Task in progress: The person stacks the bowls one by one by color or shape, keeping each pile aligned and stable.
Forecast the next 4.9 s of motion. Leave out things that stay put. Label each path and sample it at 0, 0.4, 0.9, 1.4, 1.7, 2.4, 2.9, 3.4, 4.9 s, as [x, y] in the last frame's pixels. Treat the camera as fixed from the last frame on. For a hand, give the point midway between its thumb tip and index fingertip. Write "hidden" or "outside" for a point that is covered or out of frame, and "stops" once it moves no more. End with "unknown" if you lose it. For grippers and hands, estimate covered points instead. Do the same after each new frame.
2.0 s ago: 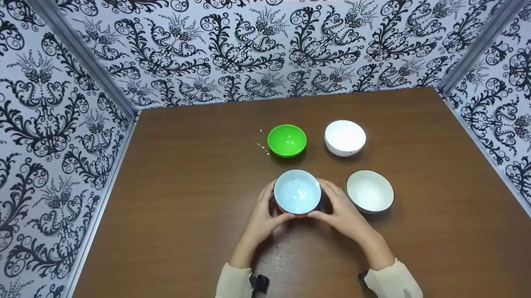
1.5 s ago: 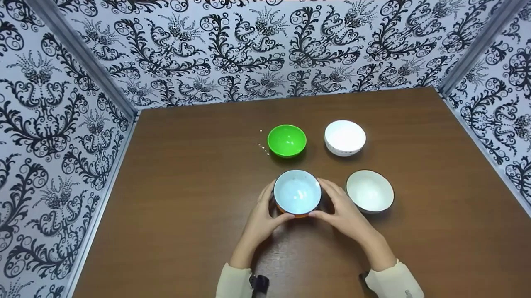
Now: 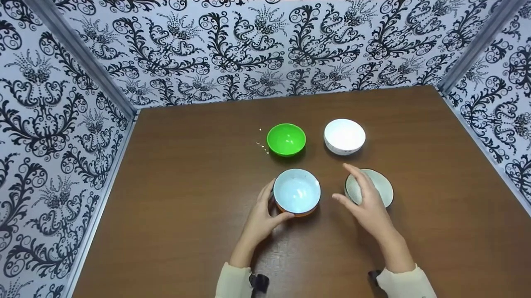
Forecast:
right hand: [340, 182] [352, 180] [367, 179] [373, 181] [377, 182] [385, 185] [386, 188] [386, 190] [391, 195]

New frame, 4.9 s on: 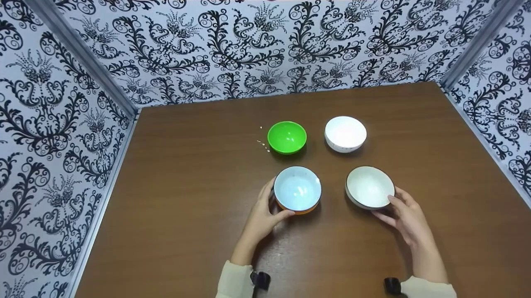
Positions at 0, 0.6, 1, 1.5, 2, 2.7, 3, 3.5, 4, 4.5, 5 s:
cream bowl with dark rim: [370, 188] [370, 188] [370, 188] [370, 188] [367, 188] [361, 186] [360, 184] [360, 182] [358, 180] [354, 178] [348, 177]
right hand: [392, 192] [392, 193] [391, 194] [391, 194] [389, 194] [382, 190] [381, 189] [381, 186] [379, 184] [375, 182] [369, 181]

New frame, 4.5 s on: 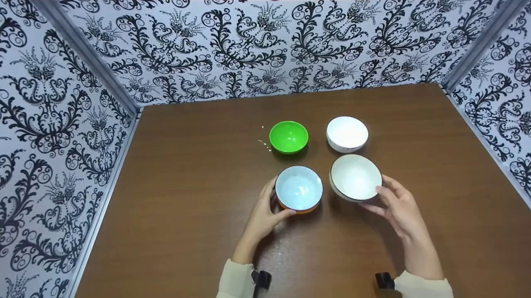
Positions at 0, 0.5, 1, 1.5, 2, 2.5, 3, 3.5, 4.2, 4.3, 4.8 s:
cream bowl with dark rim: [355, 178] [350, 177] [343, 178] [335, 177] [323, 179] [314, 180] [307, 179] [304, 180] [303, 183] stops
left hand: [289, 195] [289, 195] [291, 195] [297, 190] [301, 188] [297, 187] [292, 186] [289, 187] [288, 190] stops
right hand: [377, 183] [371, 182] [363, 182] [356, 179] [345, 179] [335, 180] [325, 187] [322, 187] [320, 189] stops

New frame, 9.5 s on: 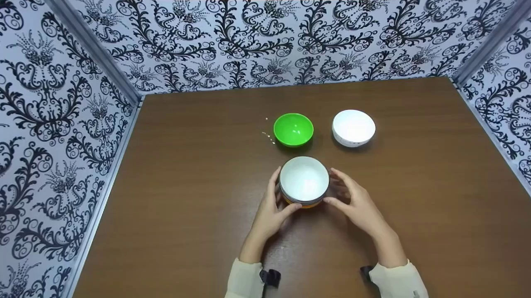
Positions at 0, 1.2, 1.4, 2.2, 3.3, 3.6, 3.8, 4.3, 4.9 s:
right hand: [329, 187] [341, 175] [344, 172] [354, 163] [364, 150] [365, 148] [365, 147] [366, 143] [368, 140]

